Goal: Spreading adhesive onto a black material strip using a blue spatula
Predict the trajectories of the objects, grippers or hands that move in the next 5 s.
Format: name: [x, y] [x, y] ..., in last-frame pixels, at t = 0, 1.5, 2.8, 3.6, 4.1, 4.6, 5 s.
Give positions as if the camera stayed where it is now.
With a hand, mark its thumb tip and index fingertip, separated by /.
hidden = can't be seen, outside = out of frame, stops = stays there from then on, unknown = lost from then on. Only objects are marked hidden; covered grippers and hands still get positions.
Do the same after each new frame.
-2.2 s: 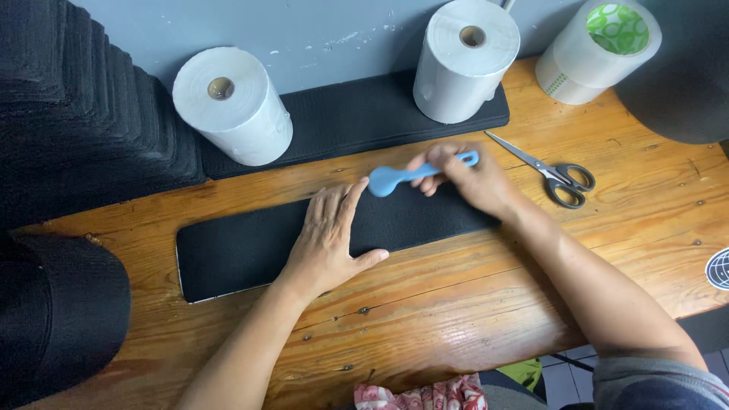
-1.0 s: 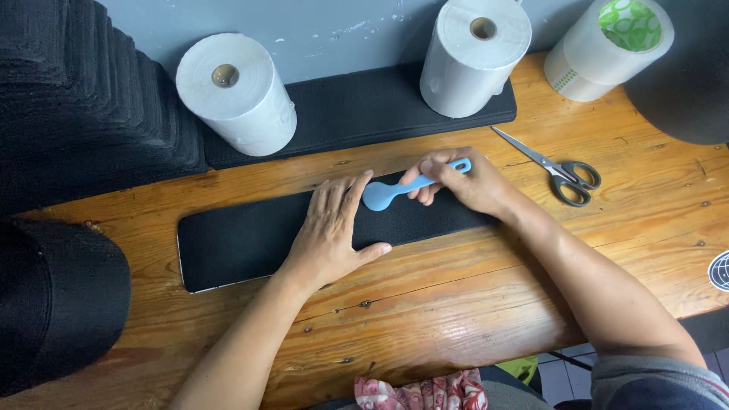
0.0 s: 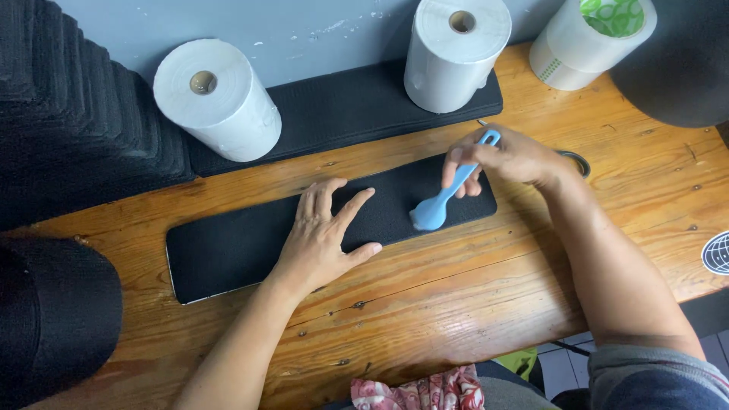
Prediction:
blue plastic brush (spatula): [453, 186] [459, 195] [500, 126] [505, 169] [503, 168] [524, 156] [457, 142]
right hand: [451, 154]/[444, 181] [447, 164]/[453, 193] [512, 88]/[495, 115] [443, 236]/[425, 158] [443, 234]/[423, 156] [447, 178]/[450, 142] [483, 98]/[449, 135]

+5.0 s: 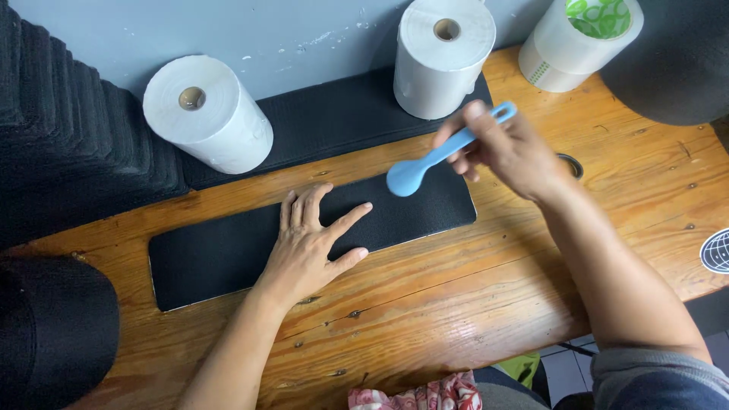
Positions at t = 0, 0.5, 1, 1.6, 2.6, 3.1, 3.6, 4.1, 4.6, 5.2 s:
blue plastic brush (spatula): [447, 149] [470, 156] [472, 144] [433, 142] [470, 129] [473, 147] [477, 159] [484, 148] [424, 170] [477, 159]
right hand: [470, 105]/[439, 142] [463, 119]/[463, 146] [472, 105]/[468, 133] [439, 116]/[427, 134] [481, 92]/[470, 118] [473, 106]/[469, 135] [467, 115]/[466, 148] [476, 108]/[477, 138] [425, 138]/[420, 162] [467, 120]/[470, 148]

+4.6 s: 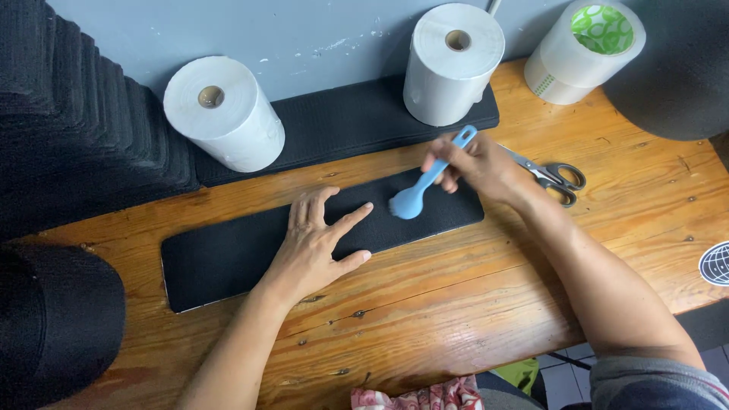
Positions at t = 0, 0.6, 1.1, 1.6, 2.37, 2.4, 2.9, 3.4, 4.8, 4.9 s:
blue plastic brush (spatula): [431, 174] [483, 166] [431, 155] [424, 157] [400, 183] [400, 184] [433, 155] [418, 169] [411, 217] [412, 211]
black material strip: [323, 233] [323, 233] [323, 233] [323, 233] [323, 233] [330, 235] [357, 236] [350, 229] stops
left hand: [364, 253]/[370, 206] [364, 253]/[370, 205] [365, 253]/[371, 205] [373, 254]/[363, 191] [382, 253]/[366, 185] [382, 252]/[366, 184] [386, 259]/[380, 195] [343, 266]/[340, 222] stops
right hand: [433, 144]/[427, 167] [474, 128]/[476, 155] [441, 129]/[429, 147] [429, 141]/[418, 149] [408, 164]/[396, 171] [403, 169]/[391, 176] [441, 135]/[426, 144] [426, 151]/[413, 162] [407, 199]/[404, 214] [411, 192]/[406, 206]

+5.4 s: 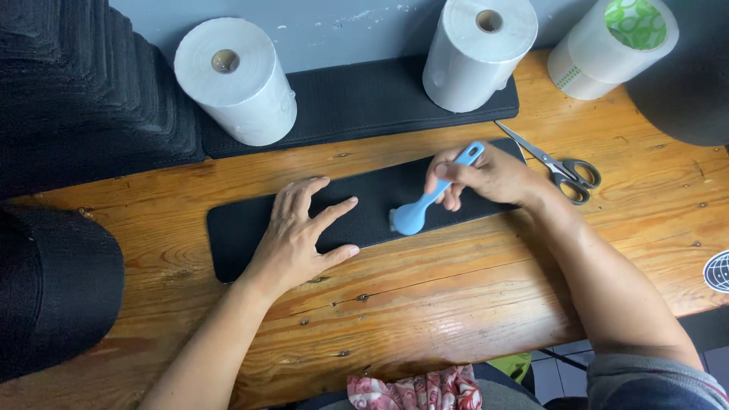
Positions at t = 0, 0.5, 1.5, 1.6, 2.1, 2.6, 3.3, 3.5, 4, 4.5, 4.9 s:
blue plastic brush (spatula): [434, 191] [428, 186] [485, 124] [458, 140] [471, 160] [451, 149] [390, 156] [394, 157] [395, 156] [364, 199] [386, 189]
left hand: [354, 249]/[354, 202] [354, 249]/[355, 202] [354, 248]/[354, 202] [355, 248]/[354, 202] [355, 248]/[354, 203] [357, 245]/[359, 199] [367, 243]/[353, 176] [358, 243]/[351, 174] [316, 255]/[318, 199] stops
right hand: [434, 171]/[429, 190] [431, 169]/[423, 186] [499, 97]/[481, 113] [469, 115]/[452, 132] [474, 133]/[467, 152] [457, 126]/[443, 142] [398, 135]/[383, 146] [404, 135]/[388, 146] [406, 134]/[390, 146] [369, 183]/[357, 196] [386, 168]/[378, 184]

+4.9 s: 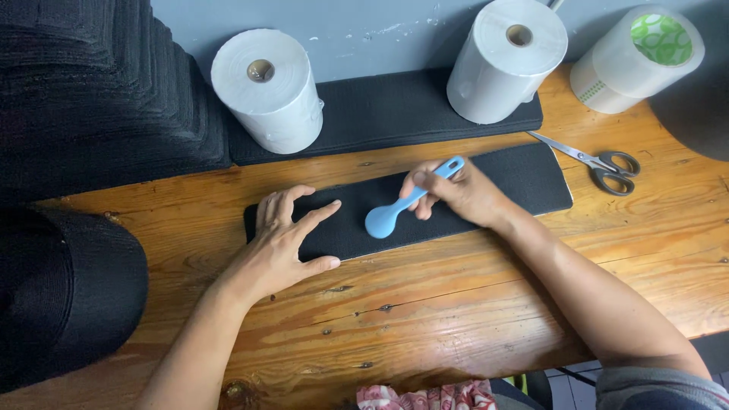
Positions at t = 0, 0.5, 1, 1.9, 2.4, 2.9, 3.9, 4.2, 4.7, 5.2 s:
blue plastic brush (spatula): [411, 198] [424, 180] [425, 170] [405, 176] [368, 176] [361, 174] [356, 185] [356, 185] [356, 189] [354, 190]
left hand: [333, 262]/[338, 205] [333, 263]/[338, 206] [335, 264]/[339, 207] [342, 267]/[333, 184] [343, 269]/[326, 179] [349, 269]/[321, 173] [287, 274]/[275, 208] stops
right hand: [412, 177]/[403, 194] [430, 157]/[418, 173] [431, 150]/[416, 162] [417, 156]/[400, 168] [375, 157]/[360, 169] [369, 158]/[353, 167] [368, 166]/[353, 176] [367, 168]/[352, 178] [365, 171]/[351, 186] [363, 172]/[349, 186]

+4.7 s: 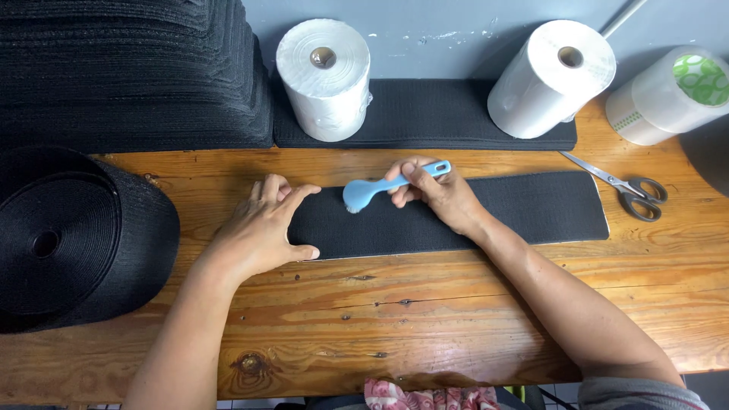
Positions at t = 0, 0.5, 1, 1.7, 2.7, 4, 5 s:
blue plastic brush (spatula): [393, 183] [391, 184] [384, 193] [349, 210] [339, 199] [352, 216] [409, 222]
left hand: [313, 254]/[312, 191] [312, 254]/[312, 191] [312, 255]/[312, 191] [311, 255]/[306, 169] [309, 267]/[302, 189] stops
right hand: [405, 167]/[388, 180] [402, 168]/[385, 180] [392, 174]/[376, 187] [352, 193]/[342, 204] [346, 192]/[334, 195] [352, 202]/[345, 212] [415, 208]/[404, 218]

